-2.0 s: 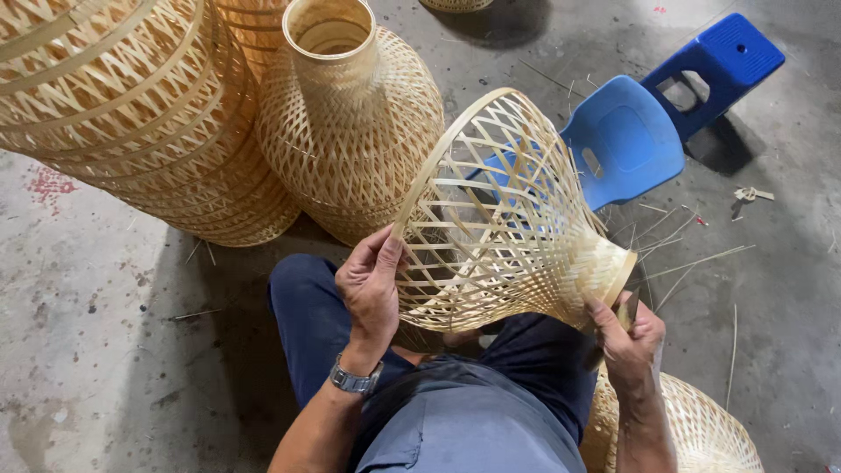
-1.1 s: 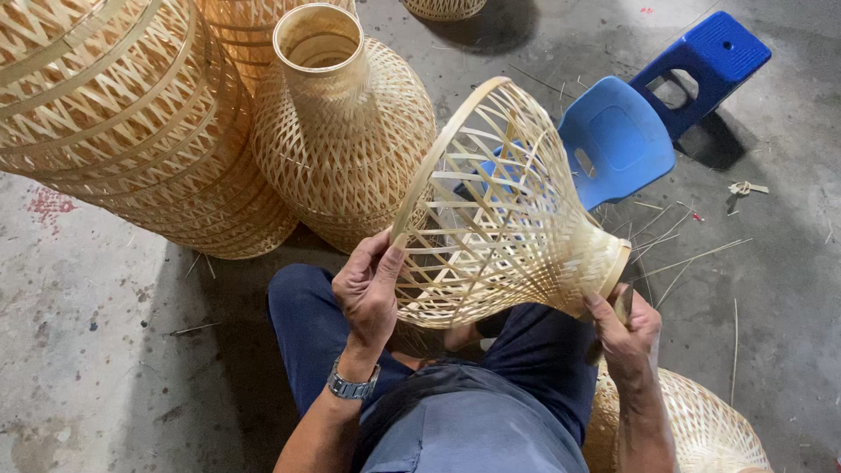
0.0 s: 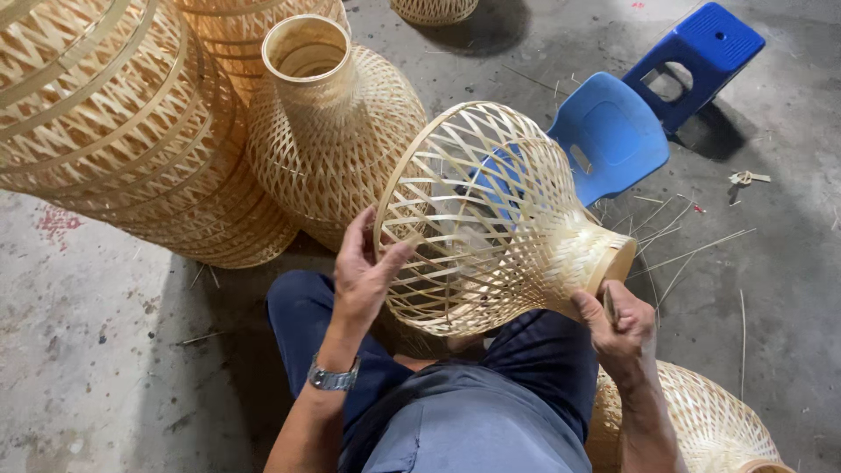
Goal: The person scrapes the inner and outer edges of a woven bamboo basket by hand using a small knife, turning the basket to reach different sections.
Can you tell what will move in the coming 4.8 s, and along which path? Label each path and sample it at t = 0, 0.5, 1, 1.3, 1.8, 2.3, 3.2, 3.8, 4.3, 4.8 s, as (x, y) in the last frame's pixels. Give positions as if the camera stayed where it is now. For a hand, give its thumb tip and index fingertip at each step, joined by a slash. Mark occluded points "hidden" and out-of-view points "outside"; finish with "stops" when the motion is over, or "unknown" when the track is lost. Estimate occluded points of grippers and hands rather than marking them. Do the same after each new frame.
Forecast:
woven bamboo basket: (493, 226) (498, 214) (486, 219) (475, 235) (459, 256) (444, 253) (494, 213) (540, 203) (532, 209) (526, 215)
small knife with wooden handle: (611, 313) (612, 326) (614, 318) (613, 322) (599, 311) (594, 298) (617, 158) (622, 104) (616, 110) (599, 113)
left hand: (406, 245)/(382, 210) (389, 235)/(386, 222) (349, 242)/(380, 240) (346, 262)/(406, 240) (380, 281)/(431, 253) (365, 281)/(408, 248) (366, 244)/(391, 225) (441, 270)/(421, 231) (481, 264)/(480, 238) (498, 301)/(486, 265)
right hand: (578, 295)/(580, 299) (575, 305)/(578, 305) (582, 302)/(582, 309) (576, 306)/(579, 301) (562, 301)/(567, 285) (553, 289)/(558, 280) (585, 156)/(600, 145) (587, 111)/(624, 122) (587, 116)/(618, 122) (573, 110)/(603, 132)

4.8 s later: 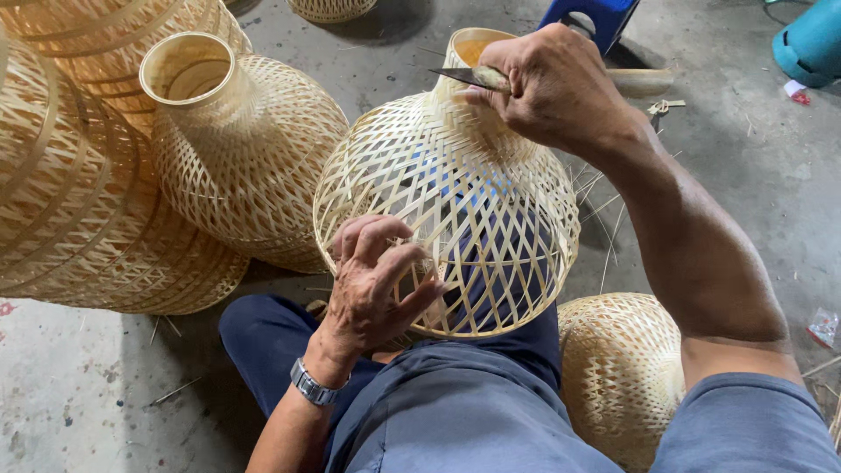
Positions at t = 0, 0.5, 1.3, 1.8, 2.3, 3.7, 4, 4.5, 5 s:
woven bamboo basket: (449, 194) (449, 188) (403, 200) (404, 229) (408, 235) (399, 231) (399, 231) (399, 229) (400, 221)
small knife with wooden handle: (497, 79) (503, 76) (539, 99) (541, 142) (546, 152) (543, 173) (543, 173) (544, 172) (532, 141)
left hand: (443, 285)/(421, 253) (440, 281)/(413, 248) (306, 300)/(386, 242) (338, 301)/(381, 245) (341, 306)/(379, 246) (312, 283)/(357, 231) (313, 283)/(357, 232) (312, 279)/(354, 227) (333, 285)/(338, 234)
right hand: (471, 81)/(505, 97) (474, 84)/(514, 95) (505, 96)/(511, 107) (510, 143)/(511, 149) (513, 154)/(512, 159) (511, 171)/(507, 168) (510, 173)/(509, 170) (510, 170)/(507, 168) (504, 142)/(507, 148)

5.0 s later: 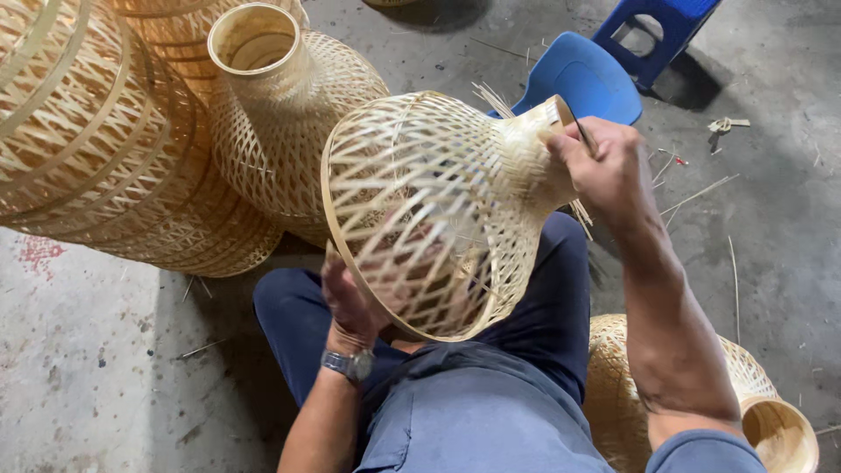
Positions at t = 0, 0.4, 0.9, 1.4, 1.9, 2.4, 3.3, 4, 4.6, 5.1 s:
small knife with wooden handle: (586, 139) (575, 136) (571, 135) (570, 136) (563, 148) (562, 141) (467, 249) (580, 179) stops
left hand: (364, 264)/(371, 213) (352, 265)/(423, 227) (371, 261)/(423, 221) (370, 262)/(423, 223) (340, 237)/(391, 207) (348, 255)/(398, 222) (364, 254)/(411, 223) (332, 238)/(389, 223) (343, 244)/(400, 212) (343, 246)/(398, 220)
right hand: (556, 137)/(557, 144) (541, 138)/(550, 152) (538, 137)/(546, 153) (538, 136)/(542, 149) (531, 157)/(538, 150) (534, 149)/(545, 159) (436, 280)/(439, 194) (551, 185)/(556, 172) stops

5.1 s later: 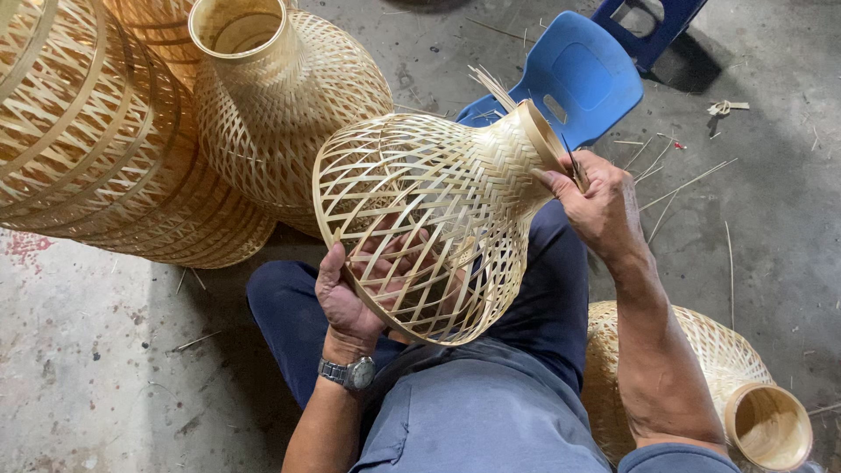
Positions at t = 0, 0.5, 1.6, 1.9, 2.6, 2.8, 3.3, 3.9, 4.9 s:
woven bamboo basket: (428, 218) (433, 216) (430, 221) (429, 221) (428, 220) (428, 219) (430, 210) (453, 171) (441, 191)
small knife with wooden handle: (578, 173) (593, 185) (588, 190) (588, 190) (585, 186) (585, 186) (589, 184) (594, 148) (566, 84)
left hand: (335, 246)/(392, 217) (300, 221)/(366, 186) (319, 210)/(368, 173) (317, 210)/(369, 174) (322, 224)/(378, 192) (320, 226)/(378, 193) (309, 225)/(373, 198) (335, 220)/(347, 202) (331, 254)/(394, 203)
right hand: (545, 174)/(549, 166) (556, 181)/(552, 172) (549, 184)/(548, 181) (549, 187)/(546, 180) (548, 182)/(547, 177) (550, 184)/(547, 178) (552, 178)/(554, 168) (554, 142)/(562, 130) (532, 94)/(538, 81)

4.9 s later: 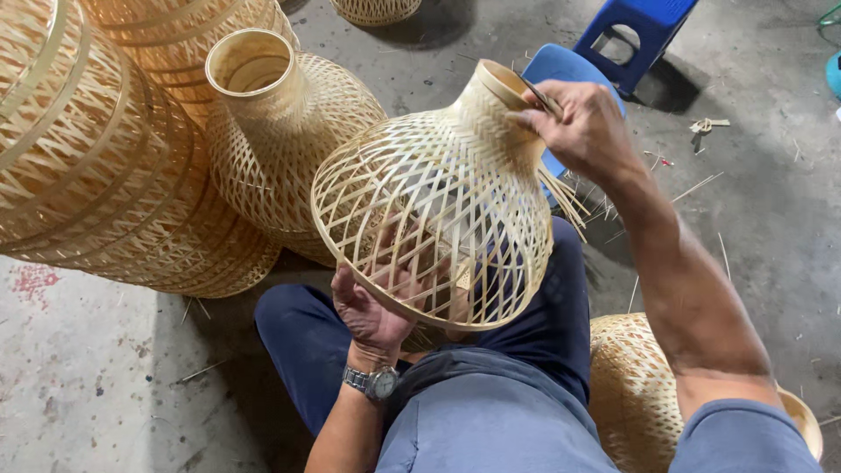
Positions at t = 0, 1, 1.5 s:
woven bamboo basket: (440, 206) (431, 215) (419, 205)
small knife with wooden handle: (551, 106) (555, 136) (578, 163)
left hand: (338, 268)/(396, 219) (348, 263)/(395, 222) (347, 283)/(392, 231)
right hand: (521, 116)/(525, 104) (524, 139)/(526, 133) (546, 159)/(541, 150)

